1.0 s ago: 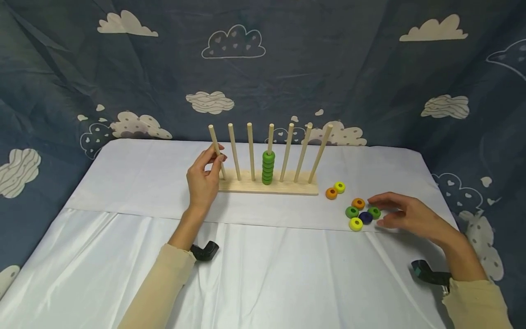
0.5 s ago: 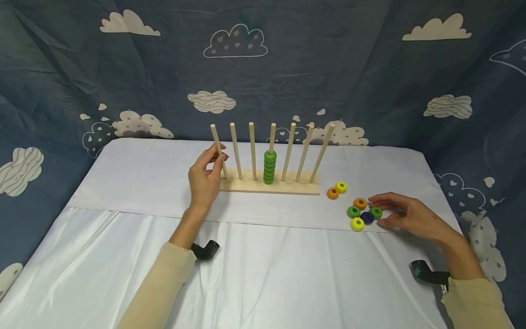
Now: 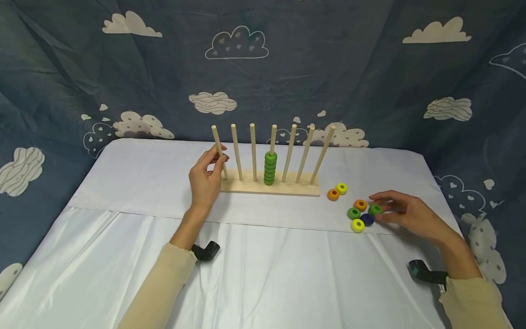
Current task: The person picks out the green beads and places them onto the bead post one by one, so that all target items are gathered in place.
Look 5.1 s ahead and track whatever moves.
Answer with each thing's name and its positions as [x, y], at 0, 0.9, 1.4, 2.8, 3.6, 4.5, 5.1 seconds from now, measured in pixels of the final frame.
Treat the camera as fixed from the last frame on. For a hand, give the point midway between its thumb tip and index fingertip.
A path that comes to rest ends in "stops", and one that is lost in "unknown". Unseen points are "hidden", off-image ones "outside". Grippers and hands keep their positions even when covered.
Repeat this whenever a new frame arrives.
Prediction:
green wooden bead: [375, 210] [360, 191] [352, 179] [326, 169] [311, 162] [294, 153] [287, 145]
right hand: [377, 207] [364, 190] [356, 179] [333, 169] [319, 162] [303, 156] [295, 148]

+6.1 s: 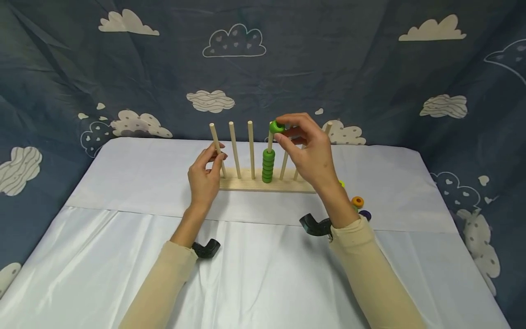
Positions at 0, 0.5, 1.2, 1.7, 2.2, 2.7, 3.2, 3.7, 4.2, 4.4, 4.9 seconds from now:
green wooden bead: [276, 127] [276, 122] [272, 127] [270, 147] stops
right hand: [283, 130] [283, 125] [279, 133] [291, 131] [324, 145] [339, 155] [346, 167] [347, 176] [352, 185] [355, 187] [357, 195]

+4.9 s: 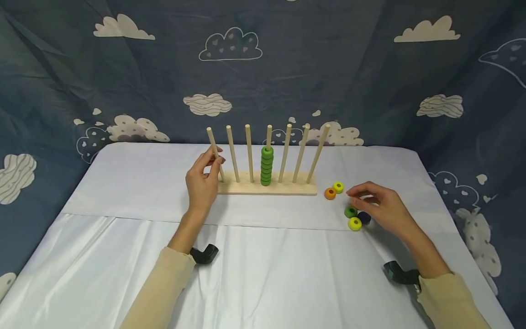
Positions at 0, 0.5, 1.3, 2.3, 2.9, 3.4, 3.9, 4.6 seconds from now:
green wooden bead: [351, 212] [351, 212] [351, 212] [346, 203] [341, 187] [335, 176] [330, 173] [319, 162]
right hand: [356, 196] [360, 202] [357, 210] [352, 202] [347, 188] [340, 177] [335, 173] [327, 163]

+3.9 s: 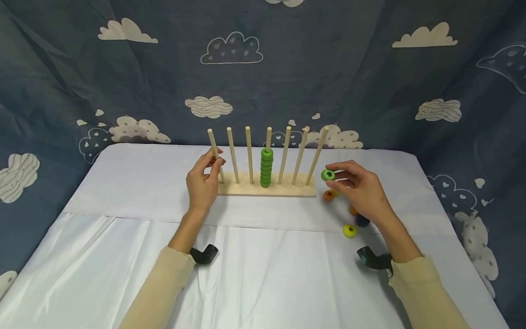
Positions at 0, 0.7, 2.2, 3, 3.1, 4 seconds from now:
green wooden bead: [328, 175] [317, 164] [295, 141] [279, 130] [278, 131] [272, 125]
right hand: [334, 175] [325, 165] [305, 145] [288, 135] [287, 133] [280, 130]

